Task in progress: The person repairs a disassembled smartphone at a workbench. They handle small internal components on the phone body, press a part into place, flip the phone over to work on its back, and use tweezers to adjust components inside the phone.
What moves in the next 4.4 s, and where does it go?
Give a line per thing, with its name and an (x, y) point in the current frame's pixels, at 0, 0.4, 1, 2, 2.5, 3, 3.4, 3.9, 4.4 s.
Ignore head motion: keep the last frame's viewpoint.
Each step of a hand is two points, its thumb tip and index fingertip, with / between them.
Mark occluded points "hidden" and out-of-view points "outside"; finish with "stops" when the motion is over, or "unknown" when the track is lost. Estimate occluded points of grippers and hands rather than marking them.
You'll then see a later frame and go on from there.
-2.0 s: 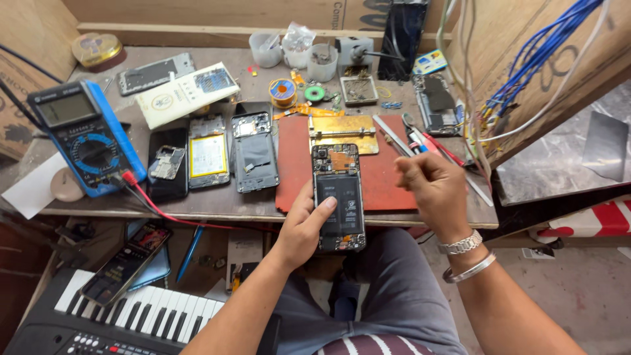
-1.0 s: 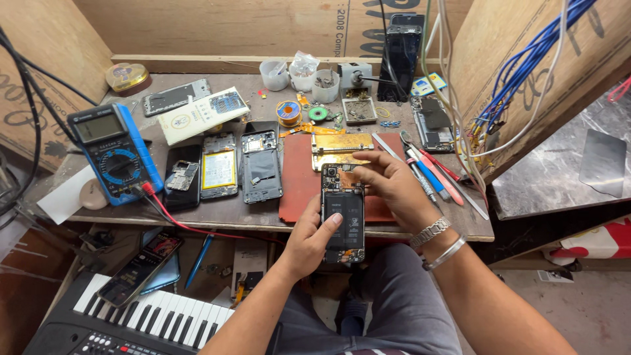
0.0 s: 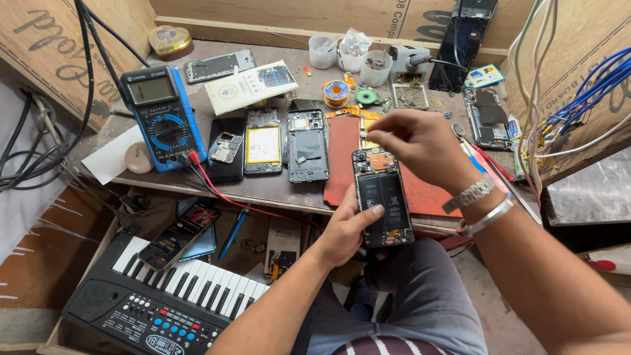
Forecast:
opened black smartphone: (383, 197) (390, 205) (392, 205) (392, 206) (388, 201) (357, 186) (339, 175) (344, 143) (339, 134)
black phone inner frame: (308, 145) (308, 145) (307, 144) (305, 139) (338, 135) (414, 155) (415, 165) (404, 183) (393, 178)
left hand: (379, 208)/(381, 180) (390, 216)/(386, 183) (390, 213)/(389, 187) (390, 215)/(389, 186) (387, 212)/(386, 183) (361, 200)/(359, 174) (335, 183)/(342, 161) (351, 142)/(357, 123) (345, 133)/(359, 115)
right hand: (376, 137)/(375, 133) (329, 145)/(336, 134) (321, 150)/(329, 137) (321, 138)/(334, 117) (368, 135)/(382, 118) (444, 164)/(462, 149) (438, 178)/(455, 165) (426, 188)/(447, 175) (423, 174)/(422, 175)

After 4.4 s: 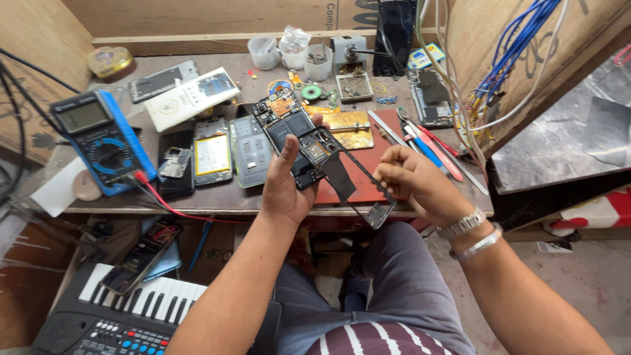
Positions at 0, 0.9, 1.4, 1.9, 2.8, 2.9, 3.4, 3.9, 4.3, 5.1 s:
opened black smartphone: (288, 139) (294, 135) (324, 160) stops
black phone inner frame: (345, 176) (354, 177) (389, 141) (370, 148) (361, 144) (370, 140) (351, 154) (327, 163) stops
left hand: (290, 138)/(308, 116) (281, 143)/(308, 113) (286, 154)/(334, 134) (292, 159)/(333, 138) (297, 162)/(335, 140) (296, 160)/(335, 139) (275, 165)/(331, 142) (275, 168)/(326, 142) (278, 167)/(328, 140) (307, 162)/(335, 140)
right hand: (381, 166)/(382, 166) (400, 178)/(372, 203) (423, 166)/(397, 158) (387, 182)/(393, 150) (362, 186)/(377, 145) (373, 178)/(386, 142) (351, 198)/(370, 150) (326, 206)/(352, 152) stops

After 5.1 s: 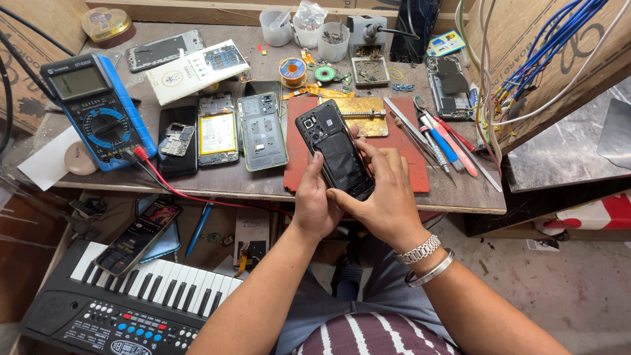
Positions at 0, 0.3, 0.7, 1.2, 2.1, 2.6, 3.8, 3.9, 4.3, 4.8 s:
opened black smartphone: (334, 152) (334, 152) (334, 153) (332, 149) (348, 135) (342, 131) (342, 134) stops
black phone inner frame: (335, 151) (335, 151) (334, 153) (332, 149) (348, 135) (342, 131) (342, 134) stops
left hand: (316, 149)/(345, 129) (317, 149)/(350, 129) (314, 147)/(344, 125) (312, 146)/(343, 121) (333, 142)/(343, 133) stops
right hand: (331, 196)/(361, 142) (333, 198)/(362, 142) (367, 183)/(380, 152) (371, 181)/(361, 173) (386, 167)/(380, 158) (365, 185)/(364, 169) (376, 167)/(376, 156) (375, 167)/(377, 158) (379, 168)/(376, 160) (374, 174)/(372, 157)

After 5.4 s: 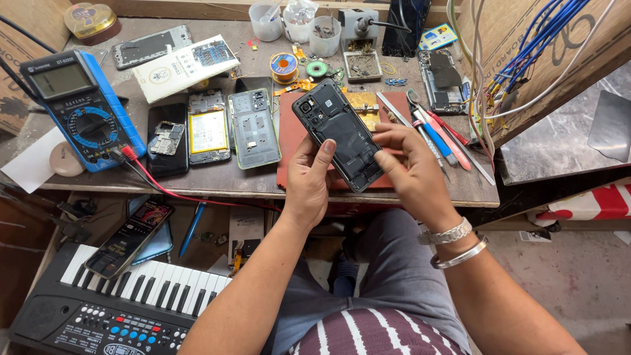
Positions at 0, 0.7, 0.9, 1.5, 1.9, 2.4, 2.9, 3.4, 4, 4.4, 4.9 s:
opened black smartphone: (339, 136) (340, 138) (343, 144) (349, 153) (354, 162) (359, 169) (361, 171) (363, 178) (356, 164) (352, 166) (349, 161)
black phone inner frame: (339, 136) (340, 138) (343, 144) (349, 153) (354, 162) (359, 169) (361, 171) (363, 178) (356, 164) (352, 166) (349, 161)
left hand: (328, 140)/(337, 130) (321, 145)/(333, 136) (325, 143)/(337, 136) (330, 150)/(345, 144) (335, 157)/(351, 149) (344, 162)/(358, 153) (345, 163)/(360, 157) (350, 169)/(365, 163) (336, 152)/(355, 148) (324, 141)/(349, 149) (319, 138)/(344, 140)
right hand: (379, 156)/(376, 142) (388, 160)/(377, 159) (386, 150)/(368, 148) (385, 138)/(365, 140) (378, 130)/(366, 134) (380, 111)/(367, 122) (376, 111)/(363, 121) (352, 117)/(356, 135) (385, 124)/(365, 130) (380, 135)/(363, 136) (387, 128)/(358, 136)

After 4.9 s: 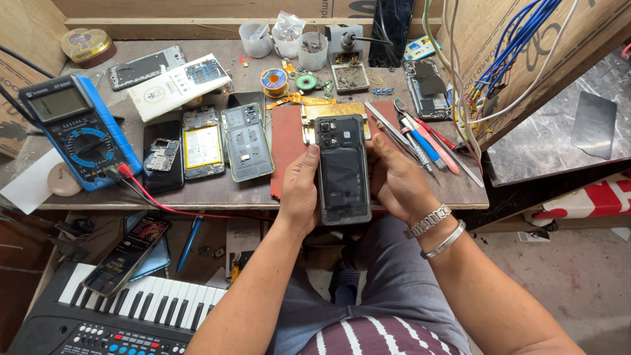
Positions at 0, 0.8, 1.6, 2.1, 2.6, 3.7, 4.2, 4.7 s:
opened black smartphone: (343, 170) (347, 158) (342, 142) (334, 135) (332, 134) (315, 156) stops
black phone inner frame: (343, 170) (347, 158) (342, 142) (334, 135) (332, 134) hidden hidden hidden
left hand: (312, 148)/(337, 149) (321, 152)/(341, 141) (318, 152)/(337, 145) (312, 149)/(328, 146) (310, 149)/(327, 145) (311, 156)/(309, 146) (316, 156)/(305, 145) (321, 158)/(307, 147)
right hand: (379, 136)/(351, 145) (368, 143)/(351, 142) (369, 145)/(346, 145) (376, 142)/(353, 145) (368, 150)/(349, 154) (368, 173)/(354, 166) (349, 186)/(346, 159) (336, 161)/(336, 134)

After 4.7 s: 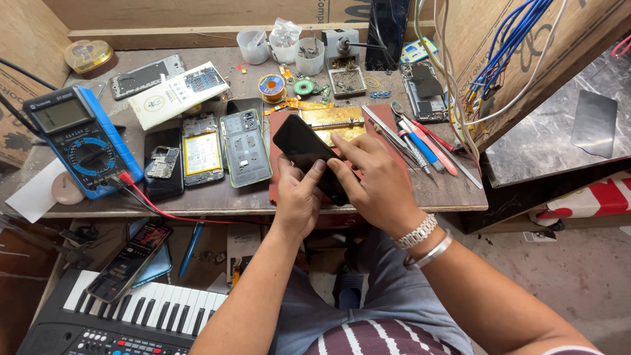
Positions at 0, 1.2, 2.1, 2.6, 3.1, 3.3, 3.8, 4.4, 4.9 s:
opened black smartphone: (312, 157) (317, 161) (329, 159) (351, 144) (347, 151) (350, 150) (368, 146) (356, 152) (347, 158)
left hand: (320, 162)/(306, 151) (329, 168)/(314, 147) (337, 171)/(317, 144) (338, 171)/(337, 155) (339, 170)/(338, 155) (341, 171)/(338, 154) (344, 172)/(343, 156) (326, 165)/(313, 142) (324, 167)/(315, 153)
right hand: (334, 164)/(334, 137) (315, 137)/(316, 123) (331, 126)/(328, 109) (377, 117)/(370, 100) (352, 132)/(351, 106) (362, 129)/(361, 109) (413, 118)/(410, 106) (404, 140)/(405, 133) (375, 154)/(372, 136)

